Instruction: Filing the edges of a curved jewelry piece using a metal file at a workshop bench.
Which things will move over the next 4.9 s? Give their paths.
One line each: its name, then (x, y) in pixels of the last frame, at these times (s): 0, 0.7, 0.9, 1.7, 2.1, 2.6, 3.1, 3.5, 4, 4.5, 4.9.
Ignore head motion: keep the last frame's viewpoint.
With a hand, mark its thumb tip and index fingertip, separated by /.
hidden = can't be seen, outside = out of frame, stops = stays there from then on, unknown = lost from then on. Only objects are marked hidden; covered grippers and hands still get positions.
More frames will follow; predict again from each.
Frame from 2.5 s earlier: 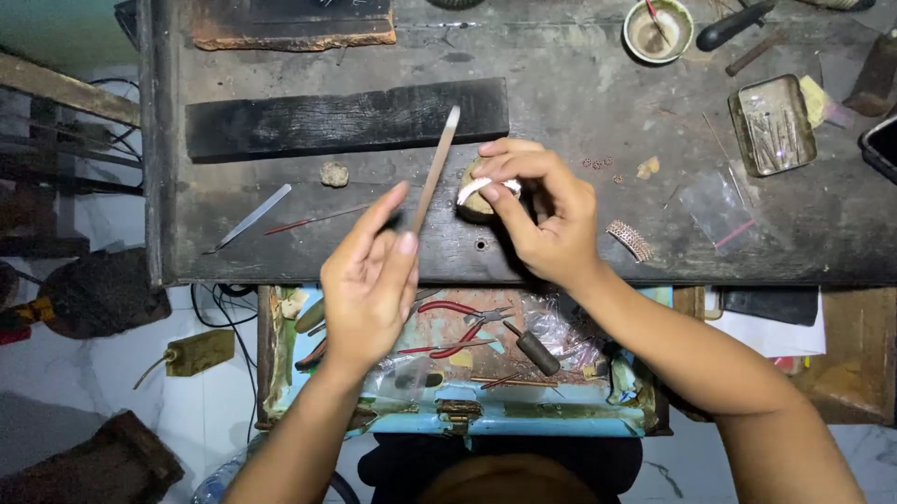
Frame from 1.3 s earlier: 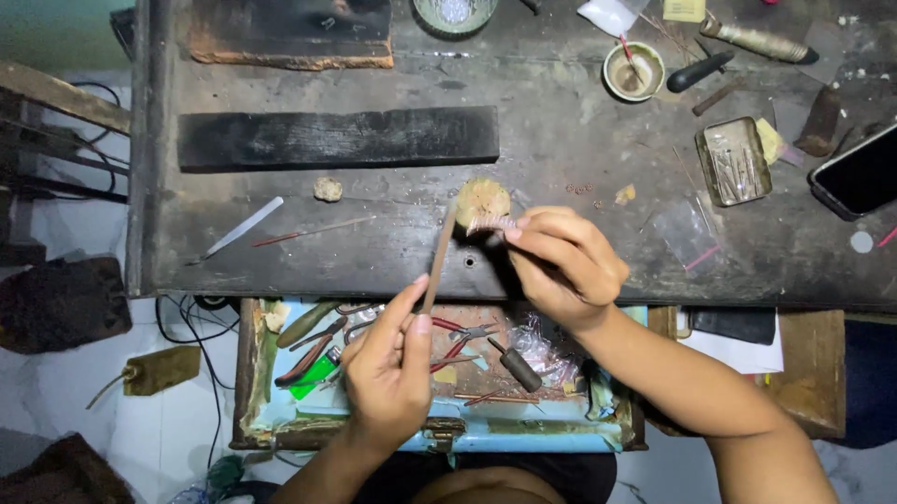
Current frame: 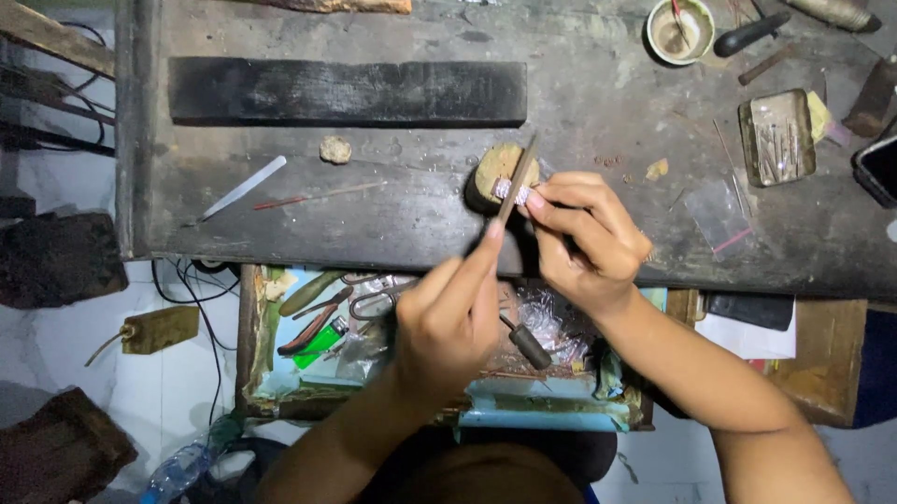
long metal file: (512, 193) (499, 185) (505, 178) (503, 186) (507, 181) (524, 156) (526, 156) (527, 175) (520, 185) (524, 188) (517, 203)
left hand: (481, 263)/(501, 228) (473, 259)/(490, 223) (478, 245)/(496, 208) (480, 253)/(492, 218) (481, 254)/(495, 219) (489, 227)/(511, 194) (493, 226)/(515, 193) (494, 247)/(508, 216) (490, 250)/(504, 223) (492, 253)/(507, 228) (488, 270)/(505, 237)

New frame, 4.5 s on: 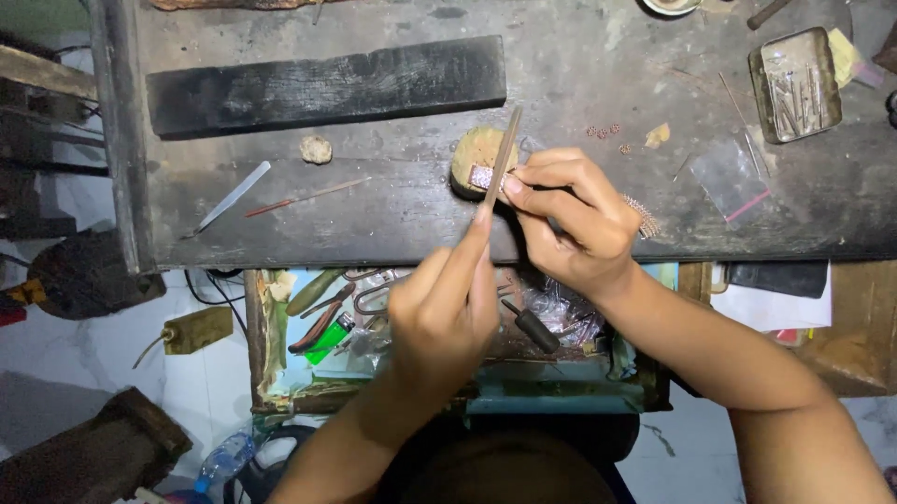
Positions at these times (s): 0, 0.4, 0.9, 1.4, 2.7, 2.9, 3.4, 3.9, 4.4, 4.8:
long metal file: (499, 172) (492, 189) (485, 171) (473, 164) (457, 166) (477, 183) (473, 201) (481, 158) (501, 163) (494, 170)
curved studded jewelry piece: (493, 179) (493, 179) (492, 180) (488, 179) (513, 228) (529, 278) (545, 299) (552, 275) (570, 285) (566, 286)
left hand: (472, 243)/(484, 216) (469, 262)/(480, 226) (465, 246)/(477, 212) (456, 235)/(462, 201) (490, 244)/(476, 210) (492, 272)/(494, 266) (491, 310)/(486, 284) (492, 274)/(492, 257) (503, 287)/(501, 264) (498, 290)/(496, 266)
right hand: (513, 187)/(515, 192) (512, 178)/(509, 197) (509, 178)/(509, 196) (509, 176)/(509, 193) (522, 230)/(533, 227) (535, 282)/(551, 261) (548, 317)/(613, 286) (562, 313)/(649, 275) (583, 327)/(683, 284) (576, 328)/(677, 289)

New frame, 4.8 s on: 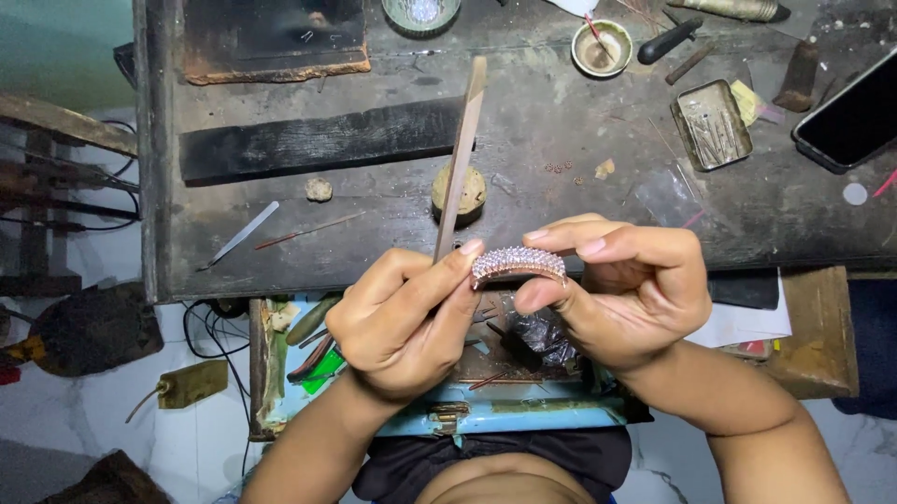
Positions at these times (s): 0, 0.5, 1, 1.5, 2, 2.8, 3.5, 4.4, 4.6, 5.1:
long metal file: (457, 175) (458, 175) (469, 176) (476, 190) (513, 212) (449, 170) (449, 171) (451, 168) (448, 163) (431, 207)
curved studded jewelry piece: (519, 262) (518, 262) (526, 262) (511, 271) (526, 274) (521, 264) (519, 256) (515, 255) (509, 247) (473, 207)
left hand: (467, 271)/(462, 247) (464, 271)/(463, 249) (467, 268)/(468, 248) (480, 292)/(475, 269) (506, 295)/(498, 273) (477, 271)/(467, 249) (473, 267)/(463, 246) (469, 265)/(461, 241) (462, 255)/(459, 235) (440, 263)/(412, 218)
right hand: (531, 298)/(601, 258) (528, 297)/(602, 255) (532, 287)/(604, 253) (536, 274)/(545, 256) (518, 263)/(544, 252) (529, 273)/(558, 248) (529, 267)/(562, 240) (523, 259)/(553, 243) (514, 262)/(538, 229) (486, 208)/(494, 207)

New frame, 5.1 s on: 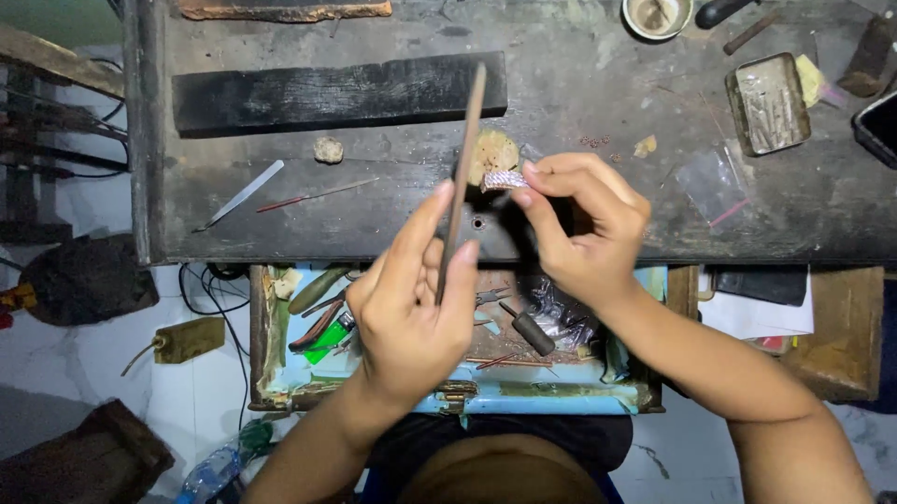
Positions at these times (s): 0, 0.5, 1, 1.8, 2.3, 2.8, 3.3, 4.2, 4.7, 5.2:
long metal file: (461, 179) (475, 218) (479, 180) (493, 168) (501, 171) (504, 164) (501, 160) (490, 166) (491, 207) (500, 186)
left hand: (466, 243)/(440, 191) (456, 278)/(462, 244) (457, 254)/(470, 224) (469, 235)/(483, 204) (478, 239)/(493, 208) (482, 235)/(494, 206) (480, 229)/(492, 199) (469, 228)/(479, 199) (471, 264)/(487, 233) (482, 245)/(497, 213)

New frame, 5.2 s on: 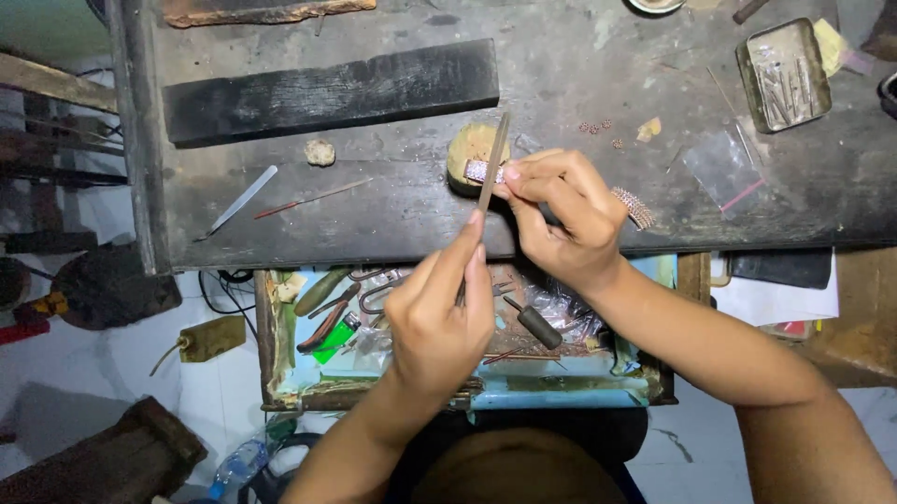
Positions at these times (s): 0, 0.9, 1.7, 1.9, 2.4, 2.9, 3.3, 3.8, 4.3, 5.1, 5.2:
long metal file: (488, 186) (451, 159) (454, 197) (441, 184) (425, 159) (434, 172) (435, 171) (446, 175) (469, 196) (483, 149) (483, 140)
curved studded jewelry piece: (486, 172) (512, 247) (523, 266) (517, 255) (506, 247) (510, 249) (507, 249) (492, 175) stops
left hand: (473, 248)/(485, 215) (465, 254)/(469, 246) (468, 278)/(460, 263) (462, 271)/(454, 255) (452, 255)/(445, 244) (458, 259)/(451, 249) (458, 258)/(451, 247) (436, 251)/(423, 208) (450, 258)/(454, 228) (460, 222)/(468, 187) (460, 213)/(467, 178)
right hand: (503, 174)/(509, 189) (513, 259)/(529, 233) (522, 277)/(555, 253) (518, 269)/(556, 236) (512, 273)/(548, 240) (516, 261)/(544, 236) (511, 257)/(527, 220) (499, 180)/(515, 184) (495, 178)/(507, 185) stops

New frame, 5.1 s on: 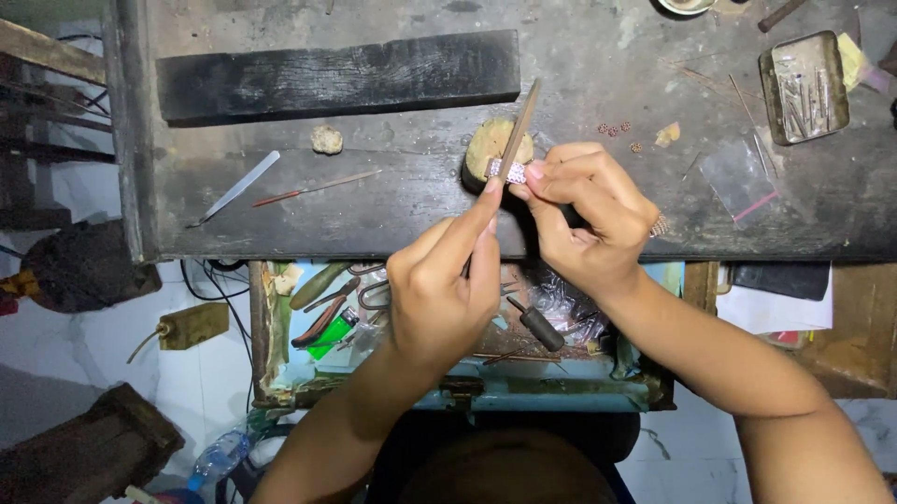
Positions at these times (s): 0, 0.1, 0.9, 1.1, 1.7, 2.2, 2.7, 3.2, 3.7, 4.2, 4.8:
long metal file: (513, 147) (514, 138) (510, 158) (523, 186) (549, 215) (532, 198) (498, 173) (475, 157) (474, 159) (464, 146) (454, 160)
curved studded jewelry piece: (510, 171) (510, 171) (538, 254) (552, 276) (557, 300) (556, 295) (556, 264) (538, 240) (536, 234) (525, 216) (507, 171)
left hand: (482, 223)/(495, 187) (483, 214)/(495, 177) (516, 268)/(503, 238) (524, 296)/(511, 268) (565, 333)/(538, 302) (548, 321)/(529, 285) (516, 277)/(503, 252) (493, 255)/(484, 234) (495, 251)/(483, 231) (486, 232)/(477, 210) (466, 212)/(469, 173)
right hand: (521, 176)/(531, 186) (520, 177)/(530, 184) (576, 273)/(567, 250) (597, 302)/(574, 279) (580, 300)/(589, 289) (583, 302)/(597, 274) (550, 273)/(585, 247) (543, 246)/(575, 229) (534, 243)/(568, 221) (530, 234)/(549, 201) (523, 175)/(531, 184)

